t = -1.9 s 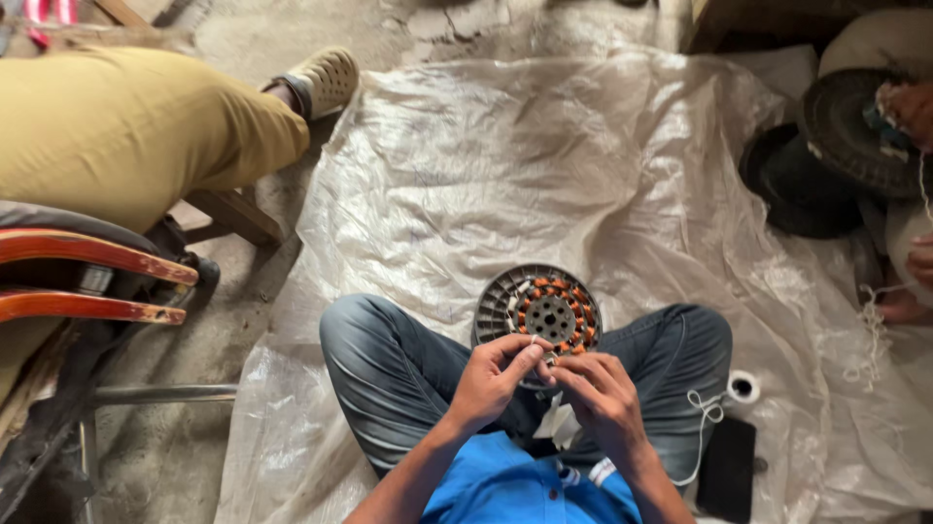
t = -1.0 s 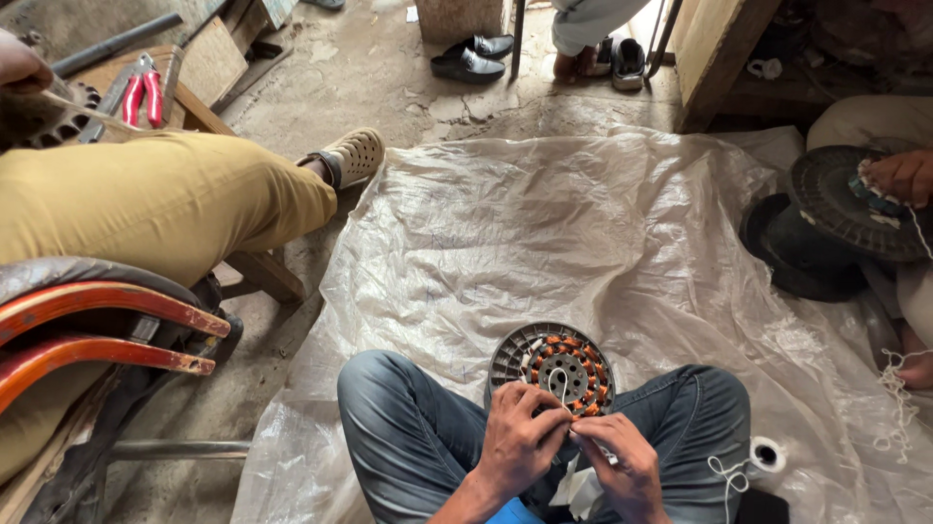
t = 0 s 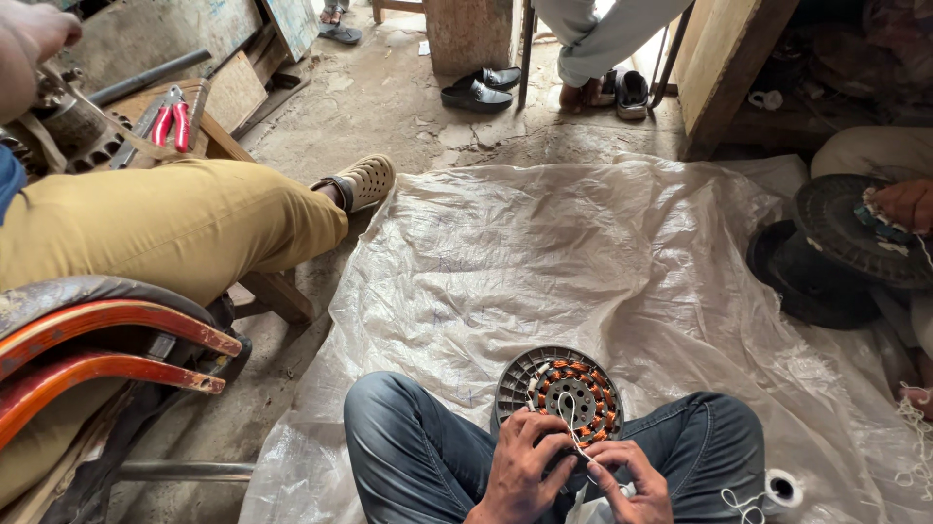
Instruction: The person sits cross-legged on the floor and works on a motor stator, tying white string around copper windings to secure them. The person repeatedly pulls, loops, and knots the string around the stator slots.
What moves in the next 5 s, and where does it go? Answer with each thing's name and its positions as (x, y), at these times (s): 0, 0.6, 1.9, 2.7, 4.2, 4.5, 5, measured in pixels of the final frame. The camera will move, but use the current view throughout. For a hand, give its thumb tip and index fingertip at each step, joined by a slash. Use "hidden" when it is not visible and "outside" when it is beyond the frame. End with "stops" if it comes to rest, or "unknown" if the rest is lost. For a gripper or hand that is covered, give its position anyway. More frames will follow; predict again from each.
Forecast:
white string: (571, 426) (571, 430) (565, 440) (570, 431) (586, 481) (579, 479) (572, 496)
left hand: (572, 462)/(569, 443) (569, 450)/(565, 440) (570, 472)/(563, 450) (567, 472)/(574, 457) (569, 473)/(569, 456) (565, 471)/(566, 452) (550, 465)/(567, 449)
right hand: (594, 466)/(594, 456) (587, 471)/(585, 451) (565, 432)/(567, 422) (574, 422)/(578, 413) (598, 494)/(612, 472) (580, 494)/(584, 482) outside/(566, 523)

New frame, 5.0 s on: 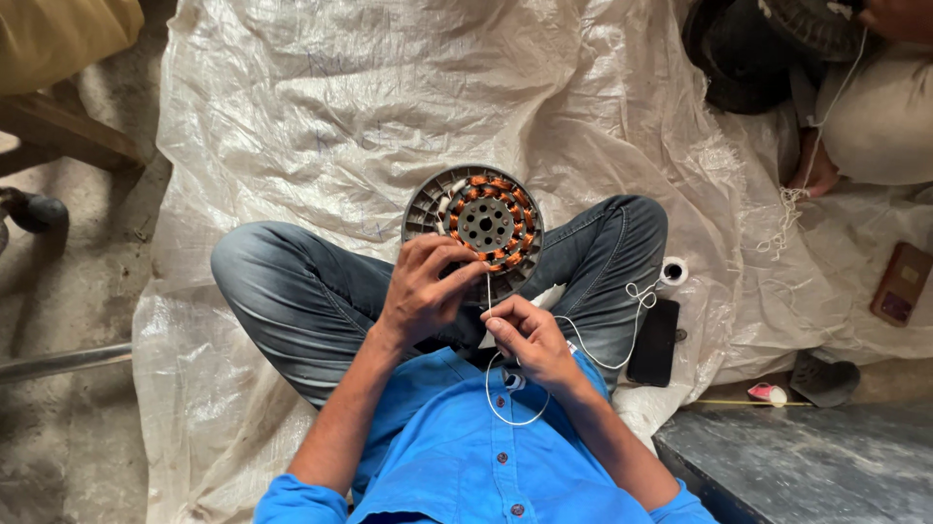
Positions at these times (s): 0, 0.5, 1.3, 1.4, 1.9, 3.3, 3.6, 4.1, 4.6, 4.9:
white string: (490, 303) (474, 306) (510, 349) (508, 346) (498, 350) (507, 358) stops
left hand: (467, 281)/(486, 264) (463, 286)/(481, 266) (487, 351)/(499, 335) (487, 343)/(495, 329) (494, 323)/(491, 311) (455, 292)/(448, 285) (478, 300)/(470, 286) (469, 297)/(467, 285) (482, 299)/(490, 287) (485, 295)/(485, 284)
right hand: (491, 326)/(484, 323) (477, 334)/(470, 329) (647, 257)/(655, 252) (639, 256)/(644, 252) (511, 322)/(498, 302) (518, 280)/(524, 275) (513, 266)/(520, 263) (502, 255)/(506, 249) (491, 249)/(493, 239) (494, 250)/(496, 238)

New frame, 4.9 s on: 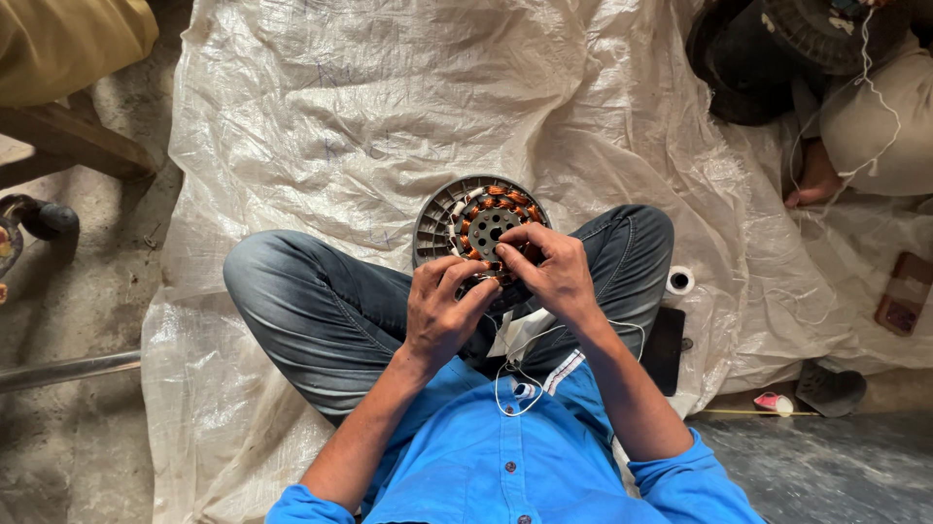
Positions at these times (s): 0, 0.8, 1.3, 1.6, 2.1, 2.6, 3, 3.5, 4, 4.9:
white string: (513, 361) (465, 322) (503, 282) (525, 279) (489, 281) (515, 296) (490, 284) (515, 299) (497, 295) (488, 289)
left hand: (493, 294)/(494, 283) (527, 425)/(533, 415) (490, 338)/(504, 348) (450, 299)/(476, 305) (442, 297)/(471, 305) (473, 302)/(492, 309) (472, 302)/(494, 312) (477, 305)/(497, 315) (476, 320)/(495, 328) (469, 301)/(499, 310)
right hand: (502, 250)/(503, 239) (474, 427)/(472, 398) (644, 308)/(642, 309) (691, 240)/(702, 236) (512, 291)/(522, 286) (642, 313)/(650, 327) (499, 293)/(512, 284) (588, 299)/(591, 292) (522, 346)/(533, 349) (494, 306)/(496, 289)

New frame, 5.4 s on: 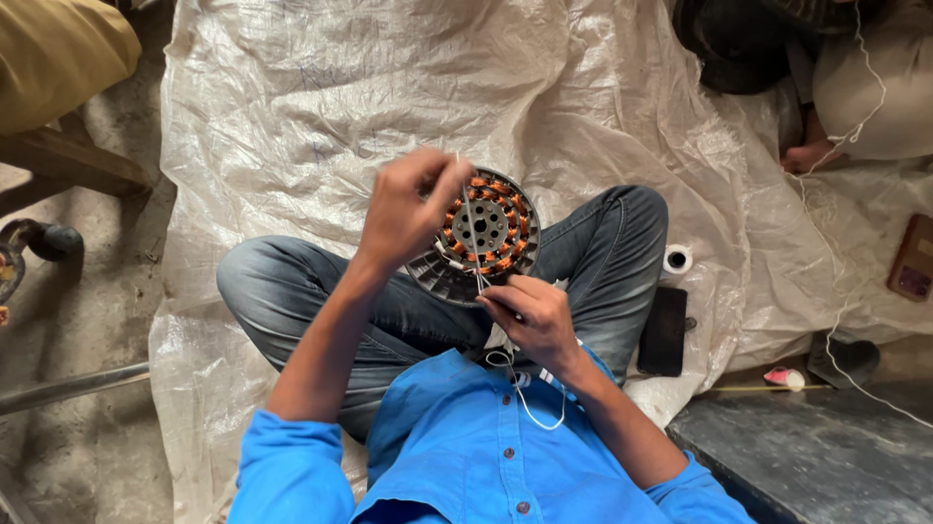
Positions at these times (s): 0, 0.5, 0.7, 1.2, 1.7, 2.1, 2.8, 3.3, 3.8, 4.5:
white string: (478, 272) (484, 266) (476, 257) (470, 246) (478, 265) (514, 354) (502, 356) (489, 343) (494, 342) (518, 383)
left hand: (461, 163)/(463, 168) (472, 276)/(470, 260) (474, 279)/(467, 260) (473, 279)/(471, 262) (472, 279)/(470, 261) (473, 281)/(471, 262) (476, 286)/(473, 270) (481, 298)/(476, 284) (498, 318)/(500, 307) (504, 381)/(495, 359)
right hand: (481, 301)/(485, 293) (482, 300)/(485, 292) (476, 277)/(479, 269) (472, 252)/(478, 245) (477, 289)/(487, 282) (514, 330)/(521, 315) (534, 422)/(534, 412) (541, 414)/(536, 402) unknown

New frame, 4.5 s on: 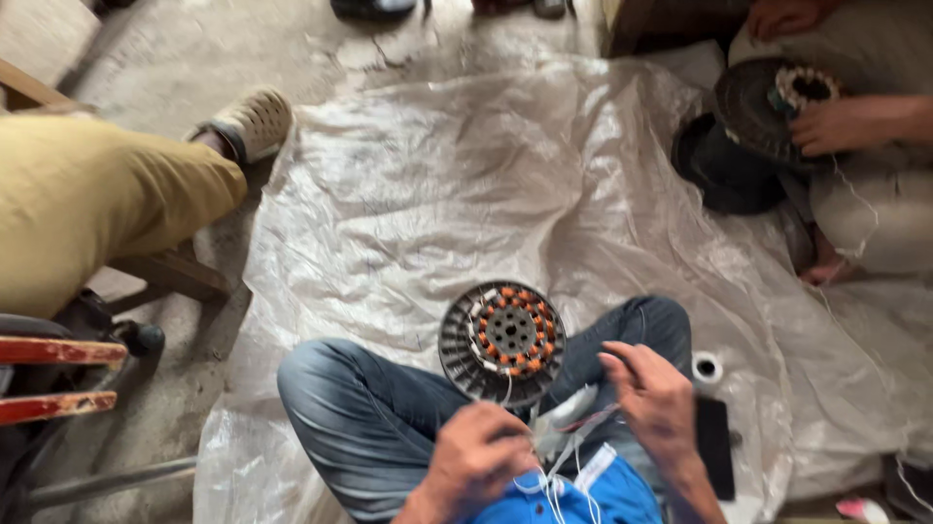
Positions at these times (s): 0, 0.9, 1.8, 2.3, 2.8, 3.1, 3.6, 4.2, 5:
white string: (551, 473) (541, 467) (543, 461) stops
left hand: (537, 470)/(527, 447) (519, 418)/(523, 410) (495, 405)/(505, 405) (516, 405)/(527, 411) (494, 386)/(499, 389) (513, 395)/(512, 394) (508, 381)/(510, 385) (511, 377)/(502, 377) (510, 374)/(510, 360)
right hand: (603, 361)/(608, 349) (569, 400)/(569, 389) (531, 401)/(531, 390) (554, 387)/(555, 381) (563, 377)/(563, 375) (547, 386)/(550, 381) (553, 372)/(555, 367) (536, 344)/(539, 341) (518, 330)/(521, 325)

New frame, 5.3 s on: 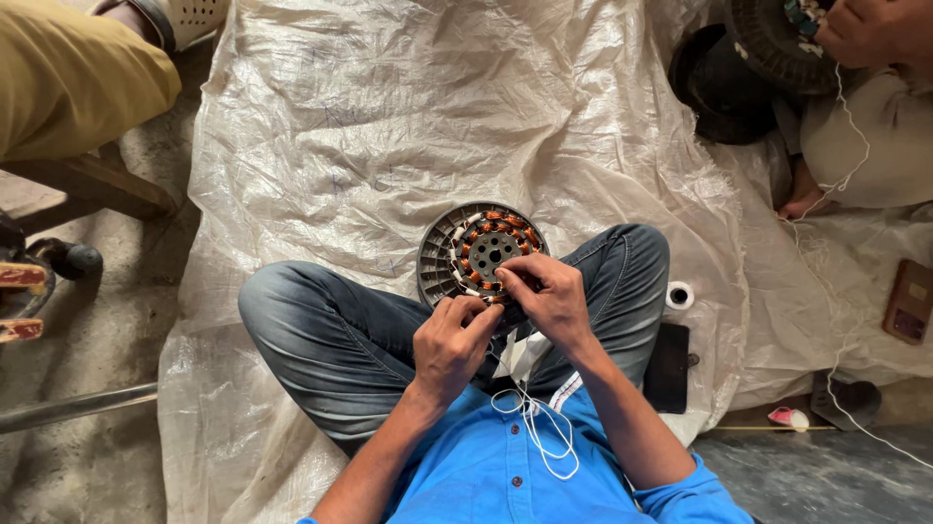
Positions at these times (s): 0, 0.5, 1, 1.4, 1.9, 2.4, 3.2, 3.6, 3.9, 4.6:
white string: (528, 405) (530, 410) (531, 406) (531, 408) (530, 406) (474, 365) (506, 320) (520, 312) (503, 316) (499, 321)
left hand: (493, 320)/(499, 306) (493, 323)/(502, 308) (495, 327)/(495, 318) (491, 322)/(495, 310) (499, 333)/(499, 324) (526, 392)/(529, 374) (455, 340)/(479, 338) (434, 311)/(462, 317) (430, 314)/(456, 321) (468, 321)/(491, 330)
right hand: (502, 275)/(504, 267) (503, 273)/(507, 267) (503, 274)/(506, 268) (506, 268)/(510, 262) (505, 277)/(507, 265) (472, 465)/(448, 446) (614, 335)/(613, 329) (755, 313)/(748, 307) (621, 348)/(612, 347) (577, 323)/(599, 292)

